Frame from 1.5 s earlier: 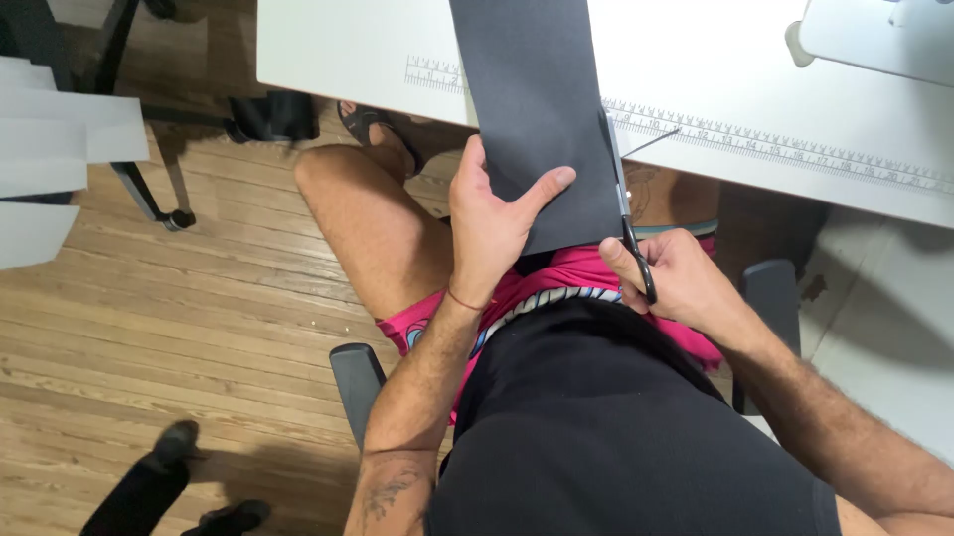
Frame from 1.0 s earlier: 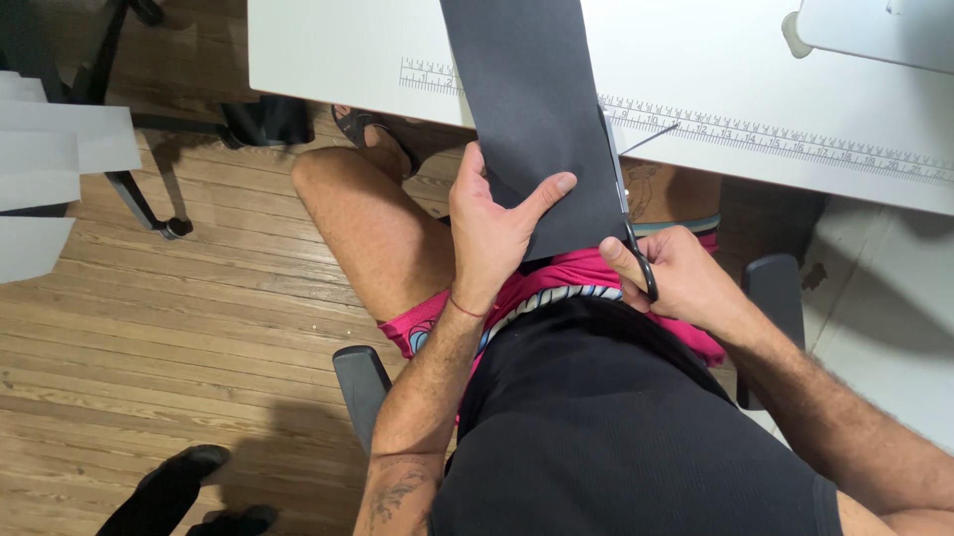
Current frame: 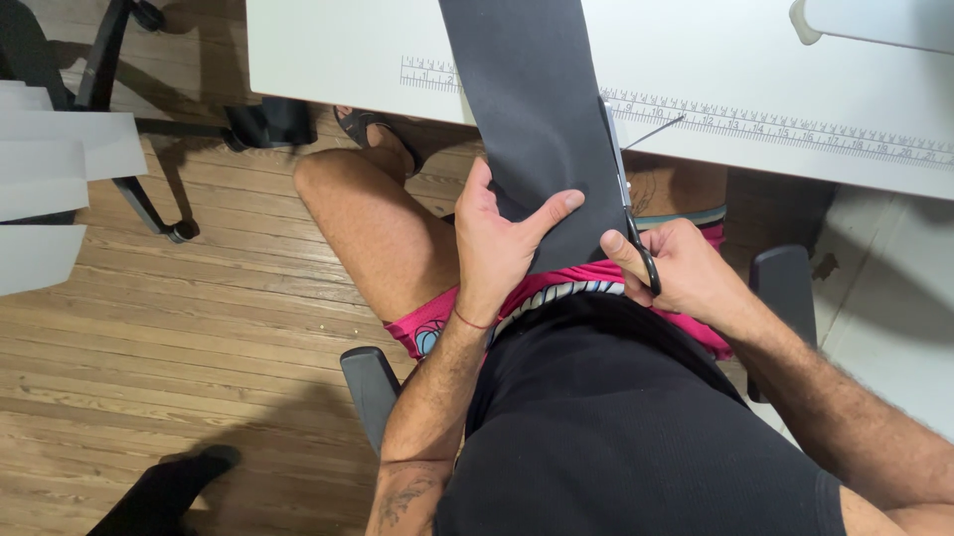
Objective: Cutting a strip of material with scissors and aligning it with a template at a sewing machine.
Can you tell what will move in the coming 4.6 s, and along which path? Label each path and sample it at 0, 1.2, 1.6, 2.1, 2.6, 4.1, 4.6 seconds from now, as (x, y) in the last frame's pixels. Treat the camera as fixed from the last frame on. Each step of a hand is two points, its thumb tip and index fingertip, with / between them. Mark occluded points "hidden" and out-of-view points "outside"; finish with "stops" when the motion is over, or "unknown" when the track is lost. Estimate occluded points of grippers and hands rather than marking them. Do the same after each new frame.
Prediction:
black material strip: (534, 113) (541, 118) (541, 122) (545, 129) (548, 133) (545, 141) (543, 144)
black-handled scissors: (626, 197) (626, 186) (625, 185) (625, 181) (624, 178) (617, 173) (614, 170)
left hand: (584, 195)/(529, 168) (587, 209)/(533, 181) (582, 213)/(531, 186) (590, 223)/(540, 192) (593, 234)/(542, 200) (584, 262)/(537, 226) (580, 269)/(534, 233)
right hand: (599, 233)/(636, 292) (599, 221)/(629, 284) (596, 221)/(632, 280) (598, 217)/(633, 279) (596, 216)/(633, 278) (587, 210)/(623, 273) (581, 207)/(614, 271)

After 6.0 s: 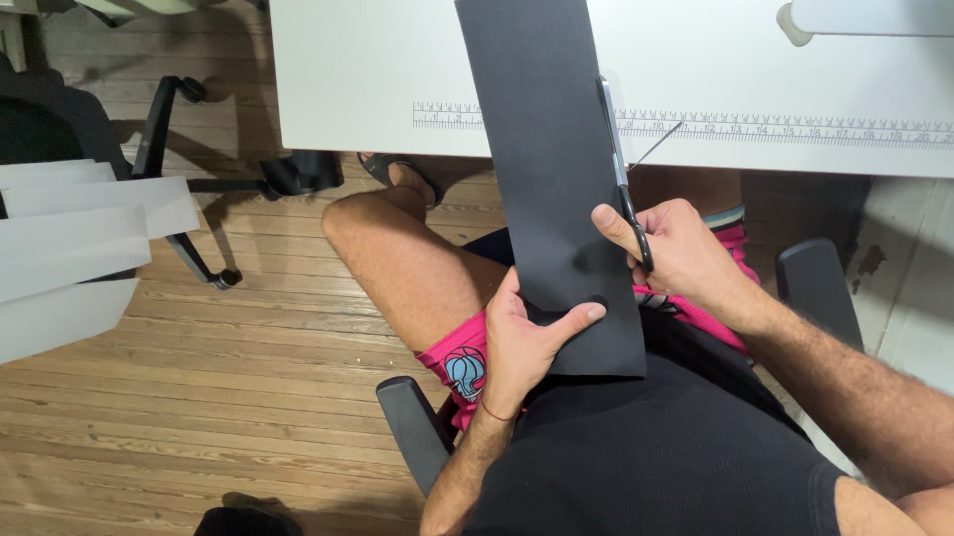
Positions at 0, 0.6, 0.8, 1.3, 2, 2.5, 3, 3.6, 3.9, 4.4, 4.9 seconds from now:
black material strip: (555, 179) (553, 183) (555, 189) (554, 201) (559, 211) (559, 224) (558, 234) (564, 245) (565, 243) (520, 227) (525, 17)
black-handled scissors: (622, 174) (617, 171) (616, 169) (617, 159) (617, 154) (614, 156) (609, 156) (613, 148) (614, 144) (833, 45) (930, 67)
left hand: (607, 306)/(563, 275) (601, 316)/(560, 280) (605, 320)/(564, 282) (611, 329)/(569, 292) (608, 341)/(567, 301) (607, 357)/(568, 315) (600, 367)/(565, 321) (599, 384)/(570, 334) (593, 374)/(568, 323) (537, 306)/(507, 252) outside
right hand: (591, 211)/(629, 270) (587, 209)/(625, 268) (584, 205)/(621, 266) (590, 193)/(624, 255) (589, 189)/(623, 249) (590, 193)/(624, 252) (586, 186)/(618, 249) (591, 177)/(626, 243) (592, 169)/(631, 237) (838, 115)/(891, 60) (945, 81)/outside

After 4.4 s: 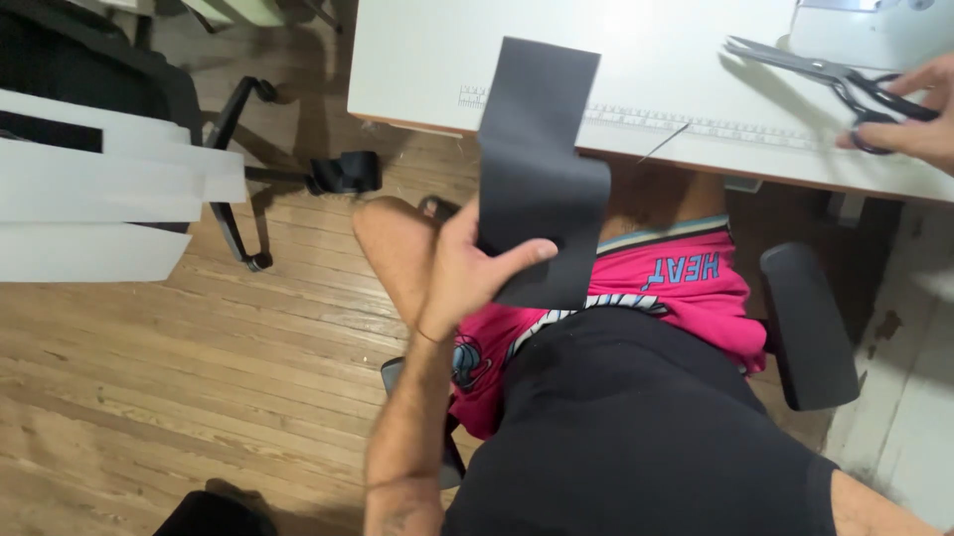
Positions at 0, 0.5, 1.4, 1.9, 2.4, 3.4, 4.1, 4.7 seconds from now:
black material strip: (543, 174) (568, 3) (594, 5) hidden hidden (585, 240) (495, 308) (494, 211)
black-handled scissors: (835, 77) (918, 99) (870, 79) stops
left hand: (549, 245)/(529, 200) outside (696, 495)/(709, 507) (610, 520)/outside outside (540, 150)/(501, 132) (520, 255)/(471, 241) (485, 147)/(435, 114)
right hand: (839, 139)/(888, 98) (935, 114)/outside (664, 101)/(684, 47) unknown

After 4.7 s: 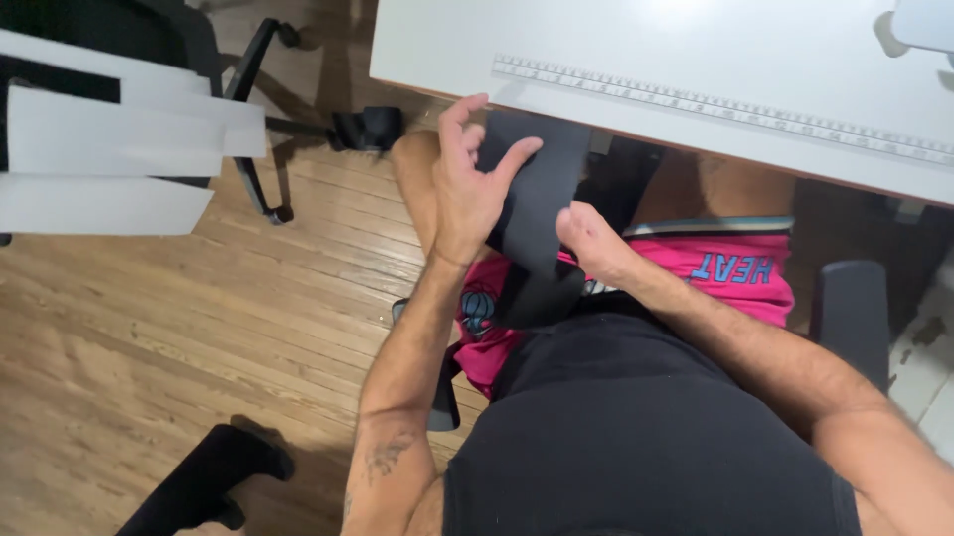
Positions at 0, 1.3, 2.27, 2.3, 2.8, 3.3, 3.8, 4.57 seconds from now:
black material strip: (537, 208) (543, 174) (551, 175) (550, 174) (558, 175) (701, 182) (688, 163) (677, 163)
left hand: (535, 141)/(482, 101) (590, 188)/(566, 105) (603, 203)/(571, 107) (603, 203)/(571, 107) (605, 187)/(565, 82) (592, 201)/(511, 94) (583, 193)/(522, 96) (609, 135)/(531, 90)
right hand: (561, 213)/(540, 235) (561, 175)/(569, 211) (562, 177)/(578, 213) (562, 178)/(578, 214) (551, 253)/(571, 252) (863, 218)/(884, 169) (844, 179)/(892, 178) (854, 176)/(932, 196)

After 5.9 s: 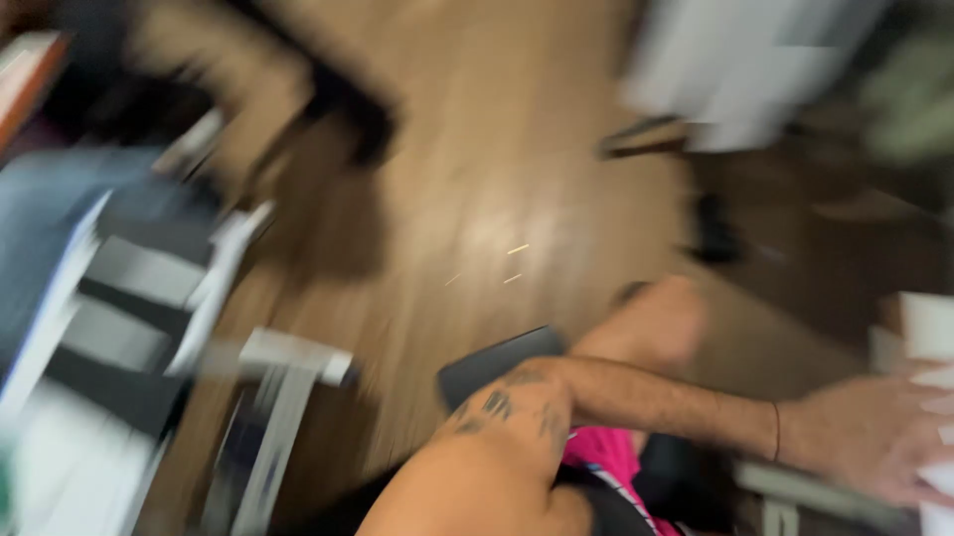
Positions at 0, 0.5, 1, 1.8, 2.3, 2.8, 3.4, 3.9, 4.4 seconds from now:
white rectangular template strip: (149, 271) (149, 271) (149, 271) (149, 271) (149, 271) (103, 256) (130, 290) (386, 322) (654, 494)
bunch of black fabric pieces: (131, 308) (131, 308) (145, 260) (81, 271) (103, 260) (135, 229) (168, 196) (145, 202) (145, 202)
left hand: outside/(943, 457) (344, 221)/(322, 207) (273, 254)/(249, 252) (243, 266)/(254, 273) (248, 267)/(254, 273) (181, 220)/(185, 217) (265, 173)/(272, 170) (363, 332)/(401, 281) (623, 300)/(655, 315)

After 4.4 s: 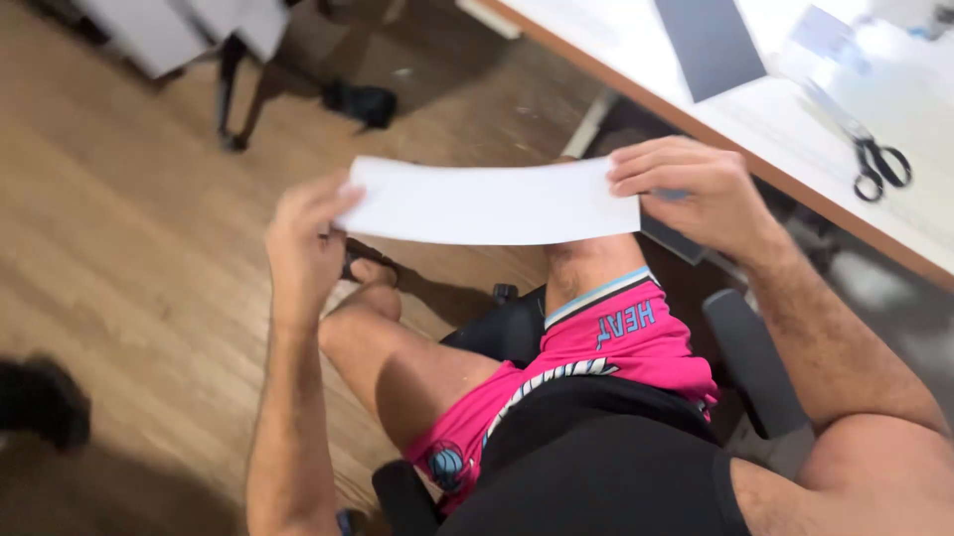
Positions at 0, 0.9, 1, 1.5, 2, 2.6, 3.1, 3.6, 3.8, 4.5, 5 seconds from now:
black material strip: (707, 33) (707, 33) (707, 33) outside outside outside outside (510, 347) (482, 434) outside outside
white rectangular template strip: (492, 203) outside outside outside outside outside (578, 34) (492, 115) (444, 138) (306, 248) (319, 238)
left hand: (345, 215)/(363, 187) outside outside outside outside outside/(536, 3) (556, 154)/(558, 94) (494, 194)/(479, 170) (429, 241)/(430, 220) (310, 368)/(316, 342) (300, 383)/(274, 359)
right hand: (626, 189)/(618, 189) (698, 94)/(702, 79) (688, 105)/(700, 83) (664, 105)/(677, 85) (676, 98)/(664, 82) (657, 108)/(650, 100) unknown

